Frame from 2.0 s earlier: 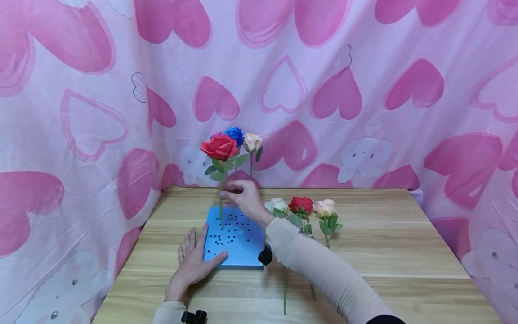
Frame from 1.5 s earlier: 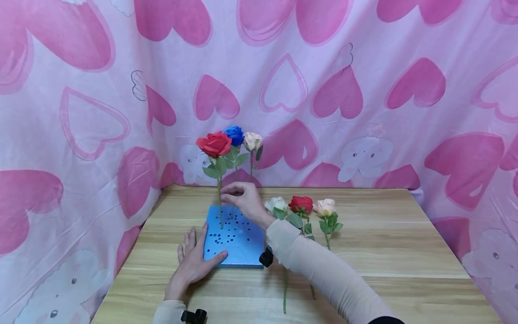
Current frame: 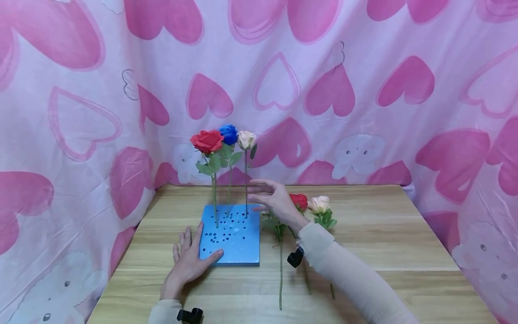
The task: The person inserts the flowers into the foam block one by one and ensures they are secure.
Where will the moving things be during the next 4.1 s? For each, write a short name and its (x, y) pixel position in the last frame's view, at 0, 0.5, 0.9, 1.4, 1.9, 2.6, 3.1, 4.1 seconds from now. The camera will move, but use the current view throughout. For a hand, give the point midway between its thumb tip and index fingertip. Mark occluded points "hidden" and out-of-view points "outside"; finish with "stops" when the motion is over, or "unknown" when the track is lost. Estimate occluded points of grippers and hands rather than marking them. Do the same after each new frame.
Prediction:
peach rose: (323, 227) (323, 227) (323, 227) (323, 227) (323, 227) (323, 227) (328, 241) (333, 239)
right hand: (250, 190) (273, 186) (284, 185) (299, 189) (315, 192) (325, 217) (328, 223) (328, 231)

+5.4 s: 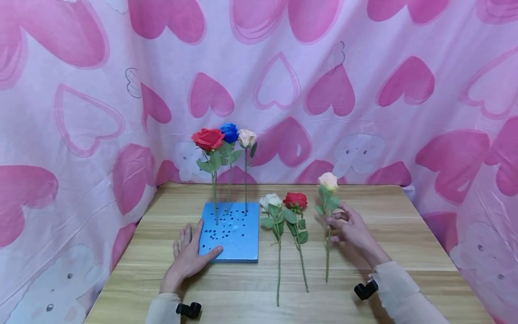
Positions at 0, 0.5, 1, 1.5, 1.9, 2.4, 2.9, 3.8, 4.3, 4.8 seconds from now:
peach rose: (329, 215) (326, 202) (314, 187) (299, 177) (286, 173) (269, 174) (252, 175) (233, 175) (228, 178) (227, 180)
right hand: (330, 215) (328, 203) (315, 188) (299, 179) (286, 176) (270, 177) (254, 179) (234, 181) (229, 185) (227, 187)

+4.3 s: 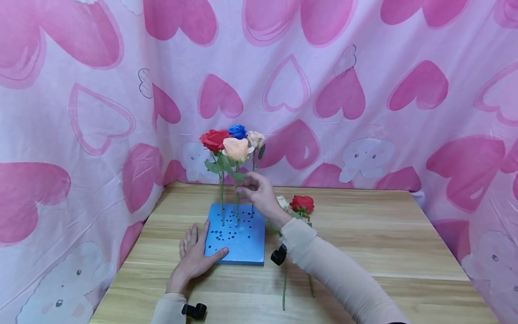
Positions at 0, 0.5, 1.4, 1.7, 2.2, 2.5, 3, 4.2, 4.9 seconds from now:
peach rose: (237, 179) (236, 181) (236, 182) (238, 181) (248, 178) stops
right hand: (237, 186) (235, 188) (236, 189) (238, 190) (242, 189) (246, 187) (257, 187) (284, 186) (299, 187)

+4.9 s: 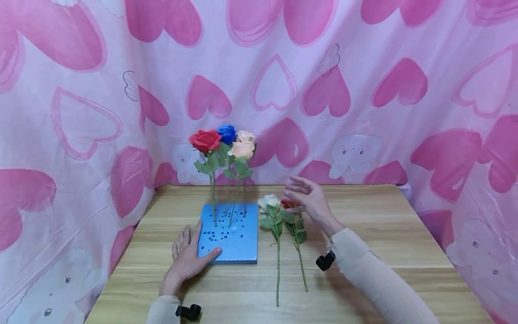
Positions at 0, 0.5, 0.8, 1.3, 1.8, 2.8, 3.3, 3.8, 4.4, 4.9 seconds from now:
smaller red rose: (295, 234) (295, 234) (295, 234) (295, 234) (296, 234) (298, 236) (299, 236) (297, 229) (295, 210) (294, 201)
right hand: (289, 185) (297, 192) (301, 201) (302, 212) (300, 218) (298, 227) (299, 227) (297, 223) (295, 206) (295, 196)

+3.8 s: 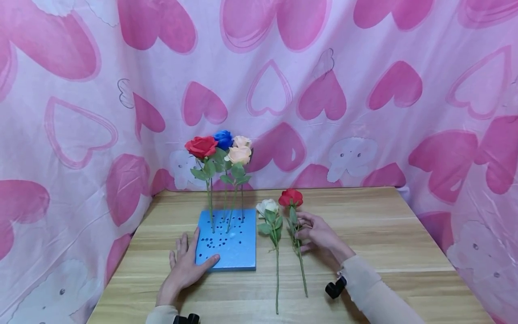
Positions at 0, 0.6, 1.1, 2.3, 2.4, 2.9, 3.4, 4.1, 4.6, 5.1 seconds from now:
smaller red rose: (295, 233) (292, 214) (292, 205) (270, 187) (266, 186) (255, 182) (247, 184) (244, 186) stops
right hand: (296, 227) (293, 210) (292, 200) (270, 183) (266, 183) (256, 182) (249, 182) (246, 187) (243, 189) (248, 189)

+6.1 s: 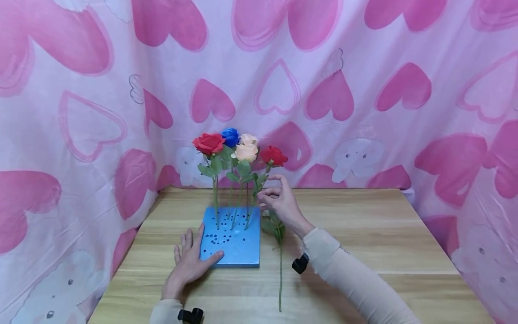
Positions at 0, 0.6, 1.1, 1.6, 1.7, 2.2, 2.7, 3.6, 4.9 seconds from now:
white rose: (280, 239) (280, 239) (280, 239) (280, 239) (280, 239) (280, 239) (281, 239) (281, 239) (287, 223)
right hand: (264, 187) (270, 190) (276, 195) (282, 209) (283, 213) (284, 221) (280, 230) (277, 236) (286, 215)

